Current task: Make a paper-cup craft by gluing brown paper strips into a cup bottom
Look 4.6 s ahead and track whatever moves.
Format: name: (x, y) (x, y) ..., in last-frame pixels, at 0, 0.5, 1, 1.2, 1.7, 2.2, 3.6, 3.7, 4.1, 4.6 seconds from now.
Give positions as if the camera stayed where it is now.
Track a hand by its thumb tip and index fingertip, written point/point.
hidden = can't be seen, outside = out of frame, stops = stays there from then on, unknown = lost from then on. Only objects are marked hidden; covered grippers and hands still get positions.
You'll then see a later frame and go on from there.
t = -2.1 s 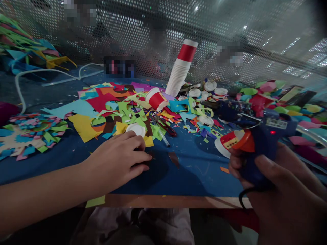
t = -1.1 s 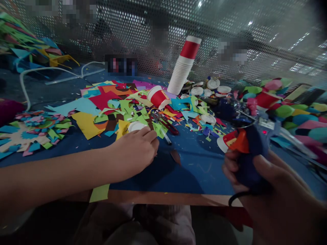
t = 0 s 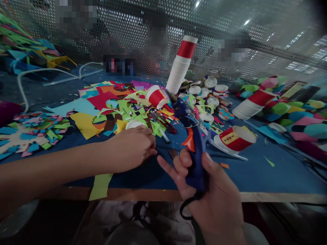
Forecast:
blue hot glue gun: (194, 140) (174, 139) (174, 139) (175, 139) (174, 140) (175, 140) (184, 143) (184, 143) (188, 147) (193, 147)
brown paper strip: hidden (153, 157) (143, 160) (143, 161) (143, 161) (143, 160) hidden hidden (146, 164) (143, 160)
left hand: (154, 149)/(147, 152) (150, 147)/(146, 149) (148, 139)/(150, 141) (145, 148)/(150, 154) (145, 152)/(142, 154) (154, 139)/(142, 142) (154, 156)/(145, 159) (152, 155)/(140, 159) (153, 148)/(147, 149) (151, 150)/(155, 152)
right hand: (204, 150)/(195, 159) (181, 148)/(175, 149) (179, 148)/(176, 152) (180, 149)/(174, 152) (179, 150)/(175, 152) (181, 150)/(176, 155) (184, 162)/(178, 163) (183, 162)/(176, 163) (187, 169)/(179, 174) (196, 171)/(181, 179)

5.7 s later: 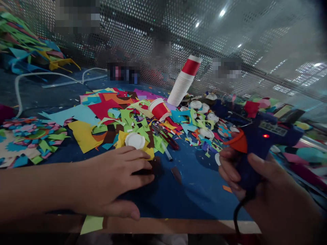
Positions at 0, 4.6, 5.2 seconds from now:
red paper cup with yellow label: (234, 170) (234, 170) (242, 161)

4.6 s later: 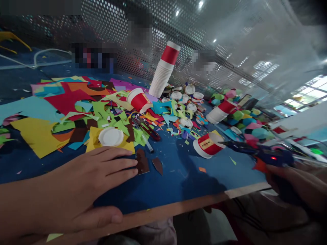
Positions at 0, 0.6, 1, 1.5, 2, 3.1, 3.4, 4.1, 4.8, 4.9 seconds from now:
red paper cup with yellow label: (209, 145) (216, 141) stops
left hand: (122, 210)/(139, 174) (121, 210)/(139, 173) (121, 209)/(138, 173) (118, 209)/(139, 174) (125, 208)/(138, 174) (121, 207)/(138, 172) (125, 210)/(138, 173) (124, 231)/(139, 175) (120, 240)/(140, 176) (120, 239)/(140, 176)

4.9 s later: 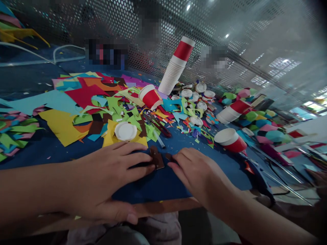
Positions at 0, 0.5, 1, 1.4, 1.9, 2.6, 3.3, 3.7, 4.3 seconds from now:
brown leaf-shaped paper piece: (169, 158) (169, 166) (159, 161) (158, 160) (157, 160) (157, 160) (156, 158) stops
left hand: (140, 225)/(153, 170) (136, 229)/(155, 167) (139, 232)/(153, 169) (138, 235)/(150, 166) (140, 235)/(150, 166) (139, 233)/(150, 166) (142, 234)/(149, 166) (142, 232)/(150, 166) (143, 230)/(151, 167)
right hand: (172, 163)/(175, 169) (182, 168)/(171, 166) (169, 177)/(162, 161) (170, 179)/(159, 165) (166, 178)/(158, 168) (161, 179)/(157, 168) (163, 177)/(157, 166) stops

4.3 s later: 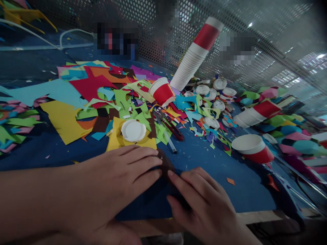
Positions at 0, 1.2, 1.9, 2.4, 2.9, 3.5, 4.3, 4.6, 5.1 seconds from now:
brown leaf-shaped paper piece: (168, 167) (168, 168) (169, 174) (168, 172) (170, 174) (169, 173) stops
right hand: (173, 191)/(168, 173) (175, 193)/(166, 176) (183, 194)/(167, 176) (183, 189)/(167, 173) (186, 194)/(169, 176) (183, 199)/(168, 187) (176, 195)/(167, 184) (175, 196)/(166, 177) (175, 194)/(165, 176)

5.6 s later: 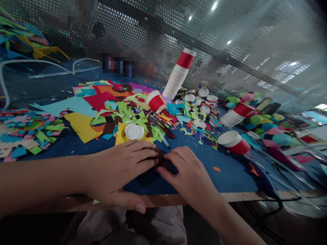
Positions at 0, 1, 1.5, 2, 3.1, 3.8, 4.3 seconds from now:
brown paper strip: (161, 157) (170, 112) (143, 113) hidden (147, 116) (155, 119) (161, 115)
brown leaf-shaped paper piece: (166, 163) (168, 124) (146, 128) hidden (146, 128) (152, 130) (158, 126)
left hand: (147, 215)/(157, 165) (142, 135)/(142, 120) (146, 121)/(140, 121) unknown
right hand: (157, 166)/(163, 164) (171, 118)/(176, 118) (165, 118)/(165, 125) (208, 101)/(209, 98) (158, 113)/(164, 121) (153, 120)/(160, 122) (161, 115)/(166, 118)

